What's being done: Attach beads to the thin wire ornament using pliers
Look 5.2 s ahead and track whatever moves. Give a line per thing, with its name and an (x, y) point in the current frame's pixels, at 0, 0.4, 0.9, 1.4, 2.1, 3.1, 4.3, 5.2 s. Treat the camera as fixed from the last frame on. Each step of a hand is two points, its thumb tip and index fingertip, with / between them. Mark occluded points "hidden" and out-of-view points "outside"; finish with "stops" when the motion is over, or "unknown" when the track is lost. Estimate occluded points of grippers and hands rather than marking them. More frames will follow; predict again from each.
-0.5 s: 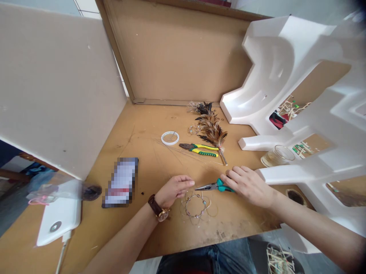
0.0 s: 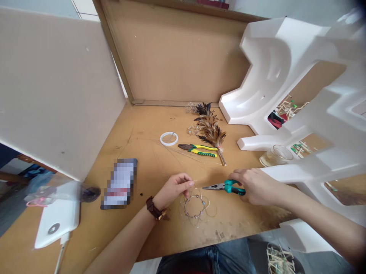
teal-handled needle-nose pliers: (224, 186) (227, 180) (213, 189) (212, 189) (213, 191) (225, 183) (229, 164) (229, 164)
short thin wire piece: (194, 181) (197, 179) (195, 180) (195, 180) (196, 178) (193, 184) (202, 179) (207, 167)
left hand: (196, 183)/(192, 185) (195, 182)/(188, 190) (195, 182)/(188, 190) (196, 182)/(188, 191) (195, 182)/(188, 190) (190, 178)/(186, 187) (197, 186)/(196, 189) (195, 189)/(197, 192)
right hand: (246, 191)/(234, 184) (243, 185)/(234, 177) (228, 184)/(218, 180) (228, 185)/(217, 180) (230, 190)/(219, 185) (231, 191)/(229, 180) (205, 178)/(204, 181) (211, 166)/(209, 168)

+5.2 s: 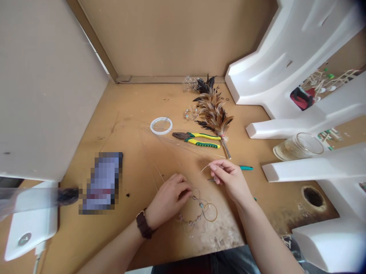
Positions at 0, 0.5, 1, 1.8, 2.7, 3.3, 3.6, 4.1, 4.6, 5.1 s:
beaded wire ring ornament: (192, 209) (191, 210) (190, 202) (189, 193) (189, 195) (190, 197) (190, 197) (189, 197) (189, 195) (193, 189)
short thin wire piece: (206, 166) (205, 165) (206, 166) (197, 175) (192, 179) (191, 180) (191, 180) (193, 180) (194, 175) (196, 171)
left hand: (192, 191)/(194, 194) (194, 194)/(194, 196) (190, 184)/(192, 187) (181, 175)/(183, 179) (184, 177)/(185, 180) (186, 180)/(189, 181) (182, 184)/(186, 179) (189, 188)/(193, 186) (181, 175)/(182, 172) (185, 181)/(191, 176)
right hand: (212, 166)/(210, 166) (211, 166)/(208, 166) (212, 166)/(210, 166) (205, 178)/(202, 178) (203, 183)/(197, 181) (200, 187)/(196, 188) (199, 186)/(197, 188) (200, 183)/(197, 180) (195, 192)/(195, 192) (200, 178)/(198, 179)

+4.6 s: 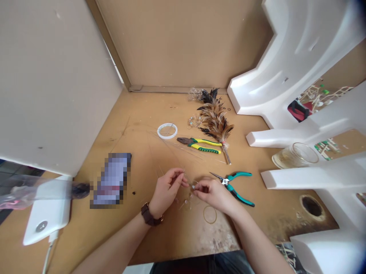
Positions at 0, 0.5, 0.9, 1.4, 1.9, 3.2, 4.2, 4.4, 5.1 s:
teal-handled needle-nose pliers: (228, 182) (228, 182) (228, 182) (228, 182) (228, 182) (228, 182) (232, 197) (227, 212) (224, 219)
beaded wire ring ornament: (190, 195) (194, 190) (193, 191) (193, 191) (190, 194) (183, 209) (180, 221) (180, 227) (182, 224)
left hand: (183, 176)/(185, 174) (187, 181)/(192, 178) (187, 183)/(192, 180) (186, 183)/(191, 183) (187, 178)/(189, 182) (187, 184)/(188, 191) (188, 189)/(187, 197) (190, 193)/(187, 201) (194, 197)/(190, 205)
right hand: (195, 193)/(196, 194) (201, 180)/(199, 181) (200, 183)/(197, 183) (200, 182)/(196, 181) (199, 185)/(194, 186) (216, 196)/(212, 193) (249, 214)/(233, 199) (250, 229)/(234, 215) (248, 240)/(230, 216)

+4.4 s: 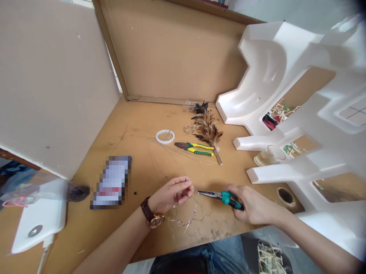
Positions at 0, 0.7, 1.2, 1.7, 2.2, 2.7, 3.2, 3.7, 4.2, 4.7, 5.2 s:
teal-handled needle-nose pliers: (222, 196) (221, 202) (221, 203) (222, 205) (223, 203) (230, 200) (227, 203) (226, 202) (221, 201) (218, 200) (217, 201)
beaded wire ring ornament: (185, 210) (186, 209) (188, 210) (189, 208) (191, 206) (190, 214) (192, 202) stops
left hand: (193, 182)/(190, 190) (195, 185)/(192, 194) (197, 188)/(193, 197) (197, 187)/(194, 196) (198, 187)/(195, 196) (195, 187)/(192, 197) (197, 184)/(195, 193) (194, 180)/(199, 188) (196, 183)/(204, 189) (197, 188)/(205, 190) (196, 190)/(205, 191)
right hand: (240, 210)/(227, 201) (239, 217)/(224, 202) (238, 217)/(223, 200) (237, 220)/(226, 205) (239, 217)/(228, 207) (244, 217)/(225, 202) (240, 216)/(232, 202) (239, 213)/(229, 200) (233, 212)/(225, 199) (229, 211)/(221, 198) (228, 209)/(221, 198)

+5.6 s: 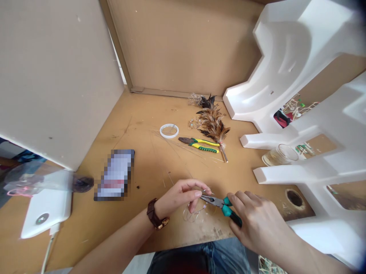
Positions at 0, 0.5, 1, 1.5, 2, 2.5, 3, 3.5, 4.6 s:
teal-handled needle-nose pliers: (223, 204) (225, 195) (225, 194) (224, 193) (230, 190) (217, 178) (218, 175) stops
beaded wire ring ornament: (195, 204) (200, 194) (202, 195) (202, 194) (198, 182) (200, 182) (199, 175) (198, 168) (198, 172)
left hand: (202, 193)/(209, 190) (201, 185)/(203, 190) (202, 184)/(204, 190) (202, 183)/(201, 192) (196, 176)/(198, 180) (194, 175)/(197, 179) (191, 171)/(195, 174) (187, 167)/(189, 162) (186, 167)/(190, 166)
right hand: (235, 213)/(229, 203) (235, 205)/(234, 195) (234, 205)/(232, 194) (234, 201)/(231, 191) (238, 200)/(233, 183) (221, 185)/(220, 175) (221, 174)/(216, 172) (208, 164)/(203, 164) (208, 167)/(203, 166)

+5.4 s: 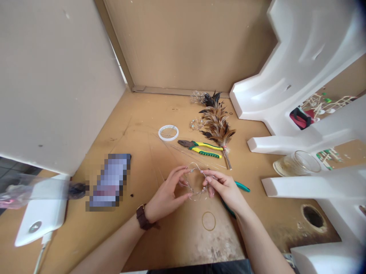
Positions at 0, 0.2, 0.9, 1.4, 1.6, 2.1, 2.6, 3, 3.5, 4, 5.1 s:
left hand: (191, 194)/(192, 171) (190, 193)/(192, 171) (188, 190)/(190, 174) (186, 186)/(190, 172) (183, 180)/(186, 172) (186, 182)/(191, 180) (186, 181)/(190, 181) (188, 181)/(190, 181) (183, 179)/(179, 167) (181, 179)/(181, 171) (184, 181)/(183, 183)
right hand: (207, 178)/(202, 173) (207, 178)/(202, 173) (211, 174)/(202, 173) (213, 174)/(211, 173) (215, 172)/(212, 172) (215, 172)/(212, 172) (214, 172)/(211, 172) (213, 172)/(211, 172) (213, 172)/(211, 172) (212, 174)/(210, 174) (204, 180)/(204, 181)

